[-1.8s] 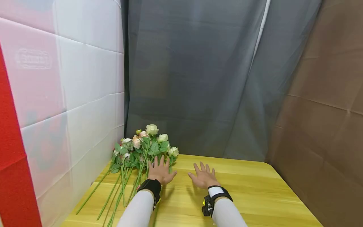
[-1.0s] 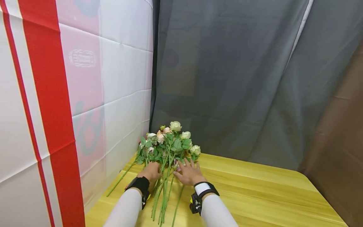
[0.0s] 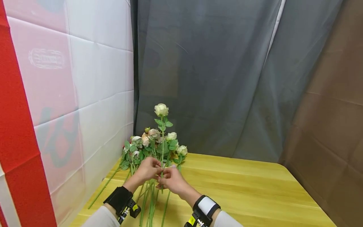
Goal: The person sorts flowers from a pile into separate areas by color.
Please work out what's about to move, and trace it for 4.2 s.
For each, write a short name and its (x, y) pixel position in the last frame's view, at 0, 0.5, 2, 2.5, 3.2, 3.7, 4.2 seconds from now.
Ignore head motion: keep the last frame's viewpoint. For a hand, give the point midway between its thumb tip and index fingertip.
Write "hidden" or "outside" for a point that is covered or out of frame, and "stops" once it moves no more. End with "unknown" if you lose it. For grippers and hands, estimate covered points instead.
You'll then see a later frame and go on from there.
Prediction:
cream rose: (163, 144) (171, 143) (299, 183) (299, 188) stops
cream rose: (161, 158) (161, 158) (161, 158) (161, 158) (163, 151) (188, 148) (200, 151)
left hand: (166, 170) (167, 169) (153, 187) (153, 184) (163, 175) (189, 175) (204, 181)
right hand: (162, 177) (175, 177) (318, 218) (325, 223) (281, 194) (210, 186) (203, 201)

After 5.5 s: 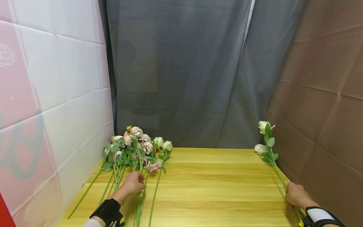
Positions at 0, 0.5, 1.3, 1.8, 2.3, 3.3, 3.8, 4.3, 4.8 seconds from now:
cream rose: (149, 166) (149, 166) (151, 160) (169, 153) (176, 153) (236, 150) (265, 155) (276, 169) (276, 170)
left hand: (149, 183) (148, 186) (153, 179) (172, 173) (180, 172) (158, 190) (157, 196) (155, 192) (157, 197)

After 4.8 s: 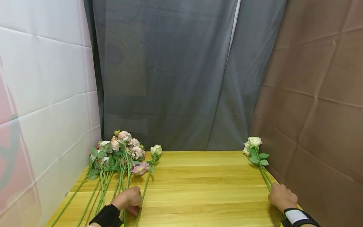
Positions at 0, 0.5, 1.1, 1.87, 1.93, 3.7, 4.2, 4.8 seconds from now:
cream rose: (149, 177) (163, 165) (182, 154) (183, 156) (187, 156) hidden (253, 172) (252, 172)
pale pink flower spray: (128, 163) (128, 163) (128, 163) (128, 163) (128, 163) (128, 163) (130, 161) (134, 159)
left hand: (145, 203) (162, 196) (186, 188) (182, 186) (179, 186) (132, 187) unknown
right hand: (276, 195) (226, 192) (186, 203) (192, 200) (196, 198) unknown

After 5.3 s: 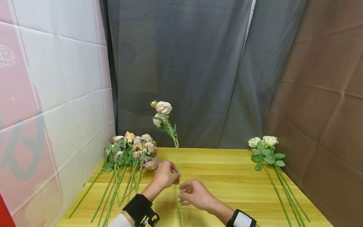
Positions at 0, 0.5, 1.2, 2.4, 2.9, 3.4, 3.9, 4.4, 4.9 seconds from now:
pale pink flower spray: (176, 146) (183, 147) (223, 147) (246, 173) stops
peach rose: (134, 164) (134, 164) (134, 164) (134, 164) (133, 164) (141, 155) (180, 153) (187, 154) (212, 150)
left hand: (183, 176) (189, 178) (144, 179) (136, 181) (132, 181) (144, 173) (185, 174) (193, 178) (169, 178)
right hand: (184, 193) (190, 198) (232, 189) (260, 201) unknown

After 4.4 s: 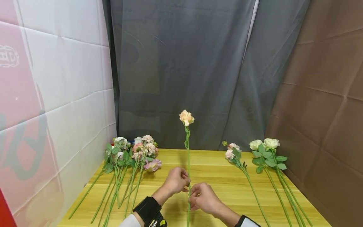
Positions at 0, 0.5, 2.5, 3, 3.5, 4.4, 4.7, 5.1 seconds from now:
peach rose: (188, 156) (213, 152) hidden hidden (246, 175) stops
white flower spray: (116, 165) (116, 165) (113, 162) (116, 157) (126, 151) (180, 152) (193, 154) (205, 169)
left hand: (194, 180) (169, 179) (115, 184) (117, 180) (130, 177) (184, 178) (159, 177) (139, 187)
right hand: (194, 199) (220, 190) unknown

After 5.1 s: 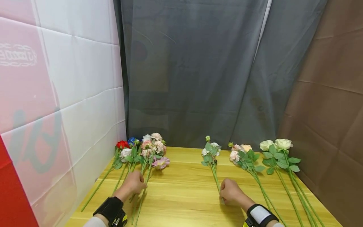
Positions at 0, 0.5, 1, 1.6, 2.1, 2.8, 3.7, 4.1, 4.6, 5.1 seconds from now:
pale pink flower spray: (151, 165) (151, 165) (150, 165) (163, 154) (183, 151) (192, 163) (237, 160) (249, 168) (254, 173) (253, 173)
coral pink flower spray: (144, 166) (144, 166) (144, 166) (144, 166) (144, 166) (144, 166) (144, 166) (143, 167) (146, 161) (156, 156)
left hand: (147, 184) (147, 185) (145, 183) (167, 176) (188, 172) (145, 181) (142, 185) (143, 184) (148, 178) (161, 175)
right hand: (228, 195) (231, 194) (231, 194) (200, 189) (186, 193) (202, 199) (248, 196) (260, 201) (269, 203) (245, 191)

